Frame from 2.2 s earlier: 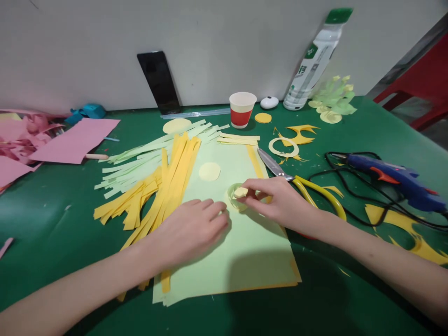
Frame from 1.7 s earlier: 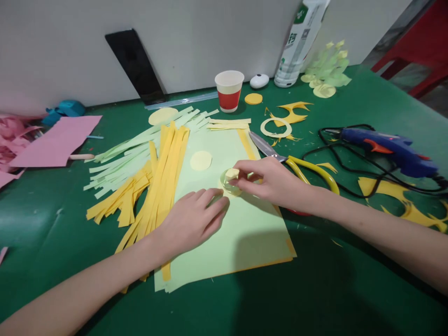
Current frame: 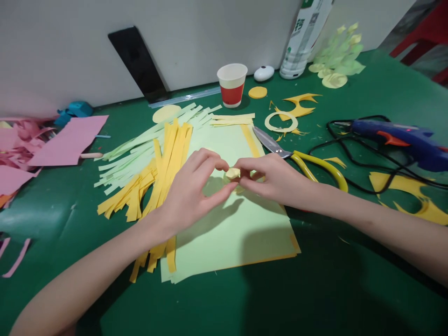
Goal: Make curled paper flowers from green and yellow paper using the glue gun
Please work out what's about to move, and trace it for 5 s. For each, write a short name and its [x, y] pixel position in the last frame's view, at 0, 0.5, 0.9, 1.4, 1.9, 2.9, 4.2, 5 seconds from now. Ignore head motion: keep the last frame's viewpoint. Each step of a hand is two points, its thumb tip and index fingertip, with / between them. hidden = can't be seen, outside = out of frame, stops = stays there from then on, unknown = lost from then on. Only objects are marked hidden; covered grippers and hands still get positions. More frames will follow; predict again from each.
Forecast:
left hand: [234, 180]/[229, 175] [234, 175]/[228, 177] [236, 175]/[228, 178] [216, 165]/[217, 173] [220, 199]/[225, 197] stops
right hand: [239, 179]/[239, 185] [238, 177]/[237, 183] [238, 175]/[233, 180] [237, 176]/[231, 180] [237, 179]/[240, 187] [236, 180]/[236, 187] [235, 183]/[232, 186] [234, 183]/[243, 190]

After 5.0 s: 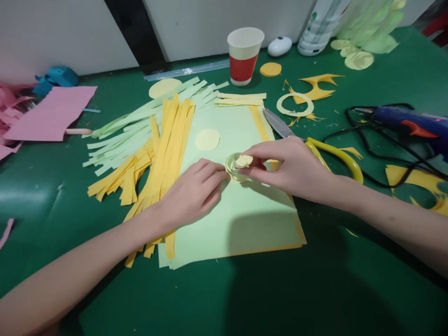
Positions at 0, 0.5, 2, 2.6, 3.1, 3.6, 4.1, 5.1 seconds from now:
green and yellow curled paper flower: [239, 167] [239, 166] [240, 166] [240, 152] [239, 153] [236, 153] [237, 153] [235, 160]
left hand: [222, 185]/[229, 180] [222, 185]/[228, 181] [221, 183]/[222, 185] [218, 185]/[218, 190] stops
right hand: [242, 168]/[251, 176] [243, 169]/[250, 176] [245, 165]/[244, 171] [242, 146]/[247, 150] [241, 151]/[250, 156] [241, 155]/[248, 153] [247, 150]/[243, 145] [236, 161]/[241, 162]

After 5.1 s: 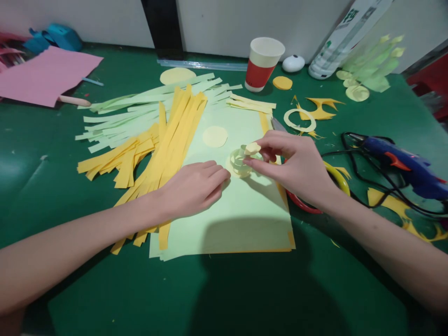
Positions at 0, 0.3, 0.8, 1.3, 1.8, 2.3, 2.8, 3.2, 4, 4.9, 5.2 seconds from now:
left hand: [220, 184]/[221, 187] [221, 183]/[221, 186] [224, 182]/[230, 178] [224, 180]/[231, 174] [224, 180]/[229, 175] [223, 179]/[226, 176] [223, 180]/[227, 175] [223, 179]/[228, 174] [226, 178]/[223, 181] stops
right hand: [245, 161]/[251, 162] [246, 161]/[254, 166] [246, 162]/[257, 168] [247, 163]/[258, 167] [250, 160]/[250, 156] [249, 172]/[263, 162] [250, 174]/[264, 168] [252, 168]/[255, 152] [247, 159]/[249, 157] [250, 154]/[259, 158] [249, 154]/[253, 153]

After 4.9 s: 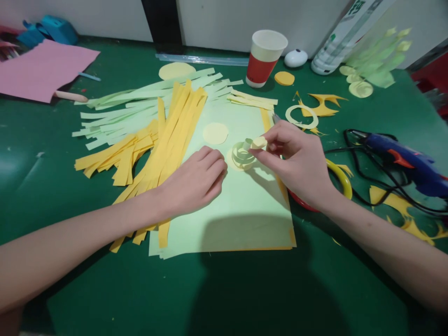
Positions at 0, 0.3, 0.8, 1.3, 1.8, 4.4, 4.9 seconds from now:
green and yellow curled paper flower: [247, 153] [247, 152] [245, 151] [245, 151] [367, 59] [380, 79] [381, 78]
right hand: [251, 150]/[260, 154] [250, 151]/[254, 150] [255, 149]/[253, 138] [256, 148]/[242, 132] [420, 14]/outside [344, 113]/[343, 107] [350, 112]/[349, 107]

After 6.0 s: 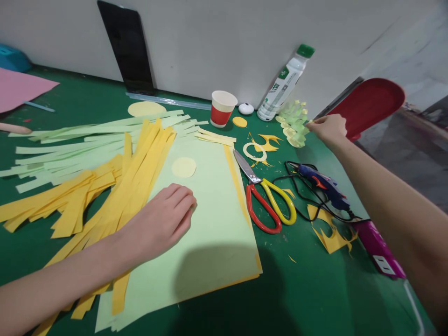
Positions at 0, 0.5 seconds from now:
green and yellow curled paper flower: [300, 133] [316, 116]
right hand: [309, 123]/[313, 123] [337, 101]/[337, 102]

